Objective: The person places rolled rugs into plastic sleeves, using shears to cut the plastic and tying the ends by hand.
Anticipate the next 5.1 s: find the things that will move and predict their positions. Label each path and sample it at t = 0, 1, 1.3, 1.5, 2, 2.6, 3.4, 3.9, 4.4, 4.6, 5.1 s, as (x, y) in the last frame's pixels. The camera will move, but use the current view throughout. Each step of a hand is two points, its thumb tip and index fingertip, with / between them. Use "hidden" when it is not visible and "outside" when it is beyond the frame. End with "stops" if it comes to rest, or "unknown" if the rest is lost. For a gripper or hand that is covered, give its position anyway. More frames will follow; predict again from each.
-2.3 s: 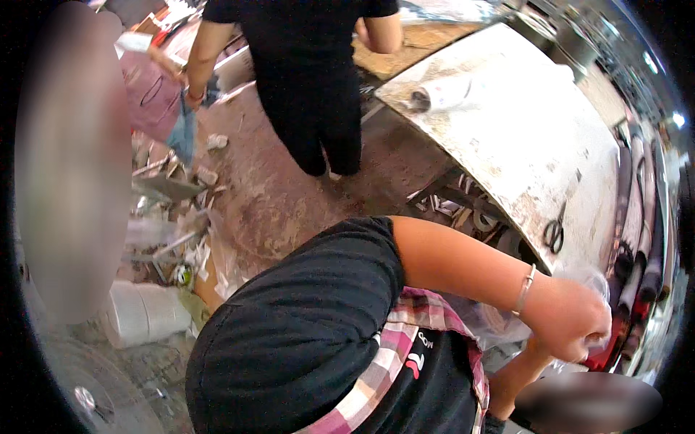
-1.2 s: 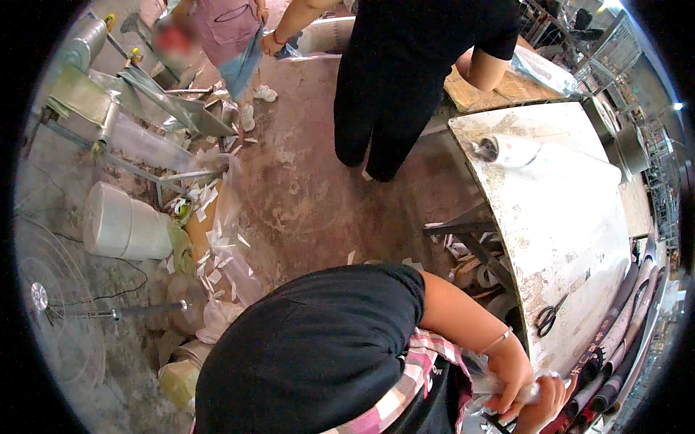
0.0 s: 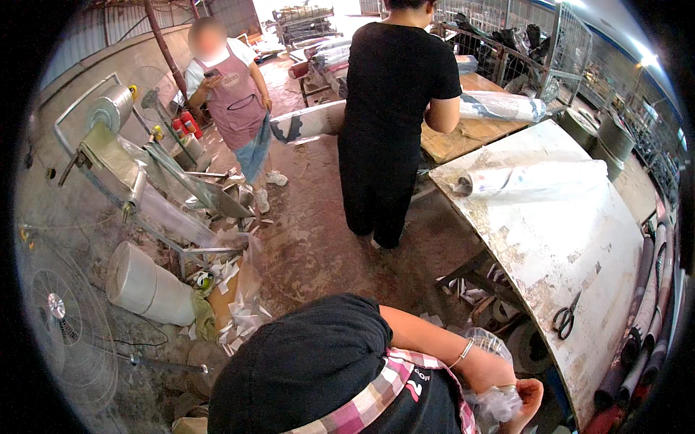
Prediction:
gray-brown rolled rug wrapped in plastic: (485, 356) (489, 371) (482, 366) (490, 354) (472, 371) (450, 350) (487, 338) (542, 276) (545, 278) (580, 246) (571, 246)
clear plastic sleeve: hidden hidden hidden hidden hidden hidden hidden hidden hidden (505, 297) (474, 305)
left hand: (488, 403)/(493, 393) (521, 381)/(528, 379) (510, 390)/(526, 362) (516, 378)/(537, 361) (517, 372)/(532, 359) (487, 368)/(504, 358) (504, 309)/(516, 297) (566, 186)/(568, 179) (497, 293)/(503, 293) (543, 235)/(548, 246) (468, 294)/(470, 296)
right hand: (525, 392)/(524, 379) (529, 378)/(540, 373) (522, 382)/(536, 374) (526, 379)/(539, 375) (518, 370)/(535, 360) (539, 374)/(538, 375) (509, 349)/(524, 331) (605, 245)/(620, 249) (497, 293)/(498, 290) (544, 245)/(541, 244) (539, 320)/(543, 325)

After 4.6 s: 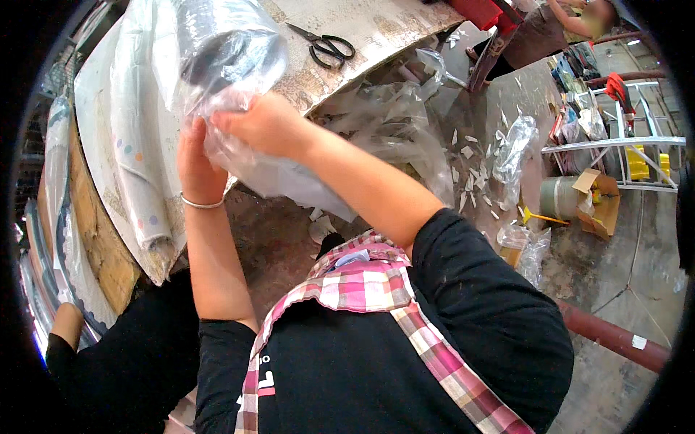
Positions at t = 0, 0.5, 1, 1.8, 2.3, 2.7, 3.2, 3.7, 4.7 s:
black shears: (324, 46) (324, 46) (334, 64) (388, 192) (373, 160) (326, 46) stops
gray-brown rolled rug wrapped in plastic: (223, 33) (221, 49) (218, 65) (223, 72) (218, 76) (216, 38) (224, 39) (251, 57) (242, 78)
clear plastic sleeve: (315, 193) (323, 228) (339, 219) (346, 237) (313, 290) hidden hidden hidden hidden
left hand: (210, 129)/(226, 111) (297, 217)/(296, 209) (317, 255)/(315, 238) (335, 265)/(333, 260) (301, 283)/(300, 277) (313, 241)/(313, 243) (317, 191)/(331, 190) (354, 185)/(354, 178) (339, 211)/(327, 207)
right hand: (228, 130)/(224, 129) (326, 102)/(329, 90) (337, 81)/(335, 60) (383, 209)/(352, 190) (351, 160)/(344, 155) (317, 102)/(321, 97) (339, 214)/(333, 211) (363, 192)/(356, 178) (346, 219)/(346, 210)

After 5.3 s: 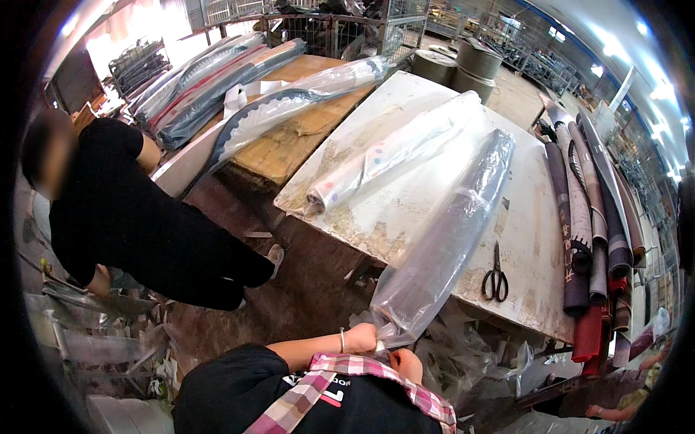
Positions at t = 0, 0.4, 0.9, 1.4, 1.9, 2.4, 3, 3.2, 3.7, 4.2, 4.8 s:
gray-brown rolled rug wrapped in plastic: (451, 239) (452, 240) (459, 233) (454, 234) (453, 235) (433, 258) (450, 234) (443, 234) (351, 265) (346, 128) (340, 130)
clear plastic sleeve: hidden hidden hidden hidden hidden hidden hidden hidden hidden (310, 294) (352, 296)
left hand: (378, 348)/(372, 344) (387, 341)/(386, 341) (380, 344)/(384, 336) (376, 343)/(374, 348) (384, 351)/(382, 352) (390, 334)/(388, 335) (383, 310)/(383, 302) (372, 301)/(375, 294) (226, 355)/(233, 353) (231, 213)/(242, 211) (349, 292)/(346, 294)
right hand: (390, 357)/(394, 357) (382, 352)/(381, 351) (372, 350)/(380, 348) (384, 351)/(385, 352) (382, 352)/(383, 361) (381, 357)/(386, 363) (396, 349)/(407, 337) (435, 313)/(428, 309) (390, 246)/(377, 238) (421, 195)/(412, 192) (633, 274)/(622, 272)

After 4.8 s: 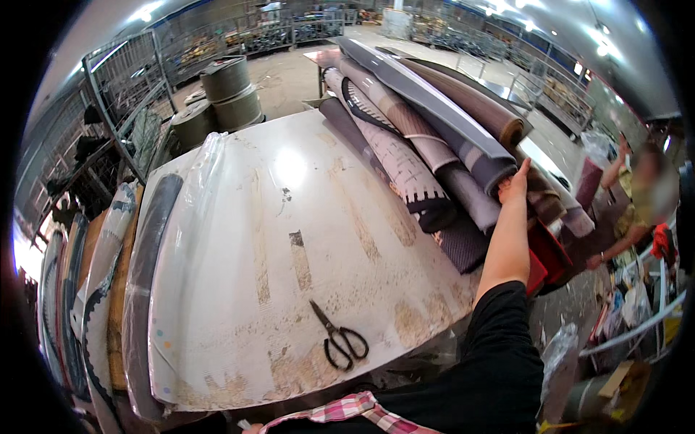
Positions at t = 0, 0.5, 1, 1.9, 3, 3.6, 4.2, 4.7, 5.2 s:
blue-gray rolled rug with white stripe: (440, 117) (387, 72) (236, 325) (239, 317) stops
clear plastic sleeve: (257, 427) (274, 416) outside outside outside outside outside (283, 418) (307, 391)
left hand: (257, 418)/(259, 418) (257, 406)/(258, 405) (267, 420)/(278, 417) outside outside outside outside (252, 418)/(252, 419) (266, 394)/(267, 391)
right hand: (523, 159)/(505, 164) (370, 136)/(388, 133) outside outside outside outside outside (318, 401)/(318, 401) (339, 371)/(336, 371)

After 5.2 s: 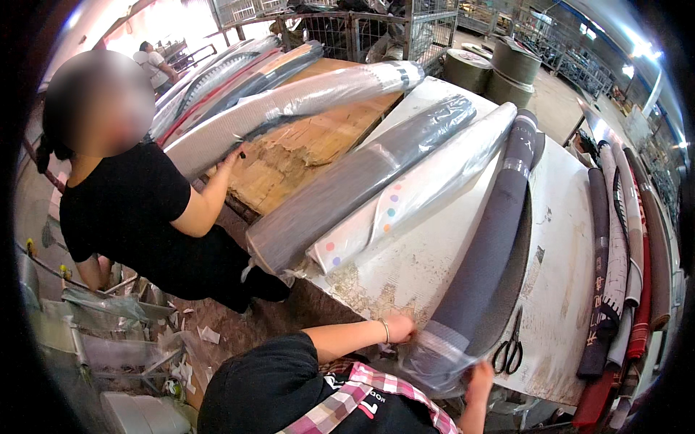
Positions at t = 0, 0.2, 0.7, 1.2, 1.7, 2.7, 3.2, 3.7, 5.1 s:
blue-gray rolled rug with white stripe: (491, 244) (493, 244) (528, 292) (507, 351) (471, 381) (368, 384) (368, 391) (391, 423) hidden
clear plastic sleeve: (440, 360) (446, 359) outside hidden hidden hidden outside outside hidden
left hand: (409, 335)/(410, 333) (426, 328)/(429, 325) (455, 418)/(457, 424) (490, 382)/(494, 380) outside (462, 397)/(457, 394) (457, 387)/(452, 387) (399, 375)/(395, 377) unknown
right hand: (473, 366)/(470, 364) (489, 353)/(480, 350) (484, 430)/(475, 430) outside outside outside (462, 422)/(457, 422) outside unknown

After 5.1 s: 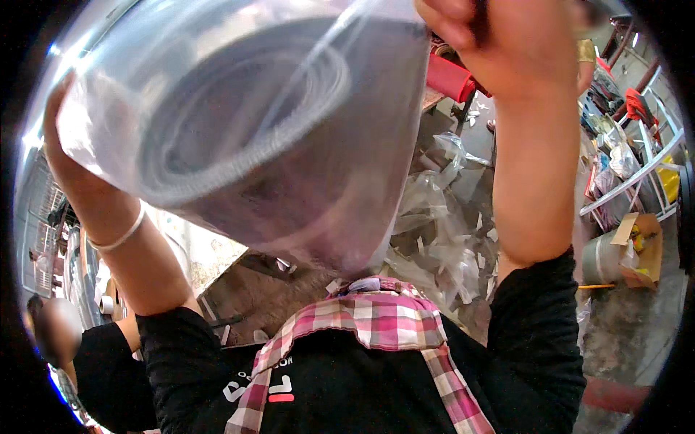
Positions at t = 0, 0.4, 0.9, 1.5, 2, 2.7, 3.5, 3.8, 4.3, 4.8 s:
blue-gray rolled rug with white stripe: (266, 146) (281, 146) (300, 145) (279, 228) stops
clear plastic sleeve: (261, 125) (267, 101) (275, 74) (240, 95) (287, 193) (303, 195) (323, 193) (310, 185) (289, 193) (289, 195)

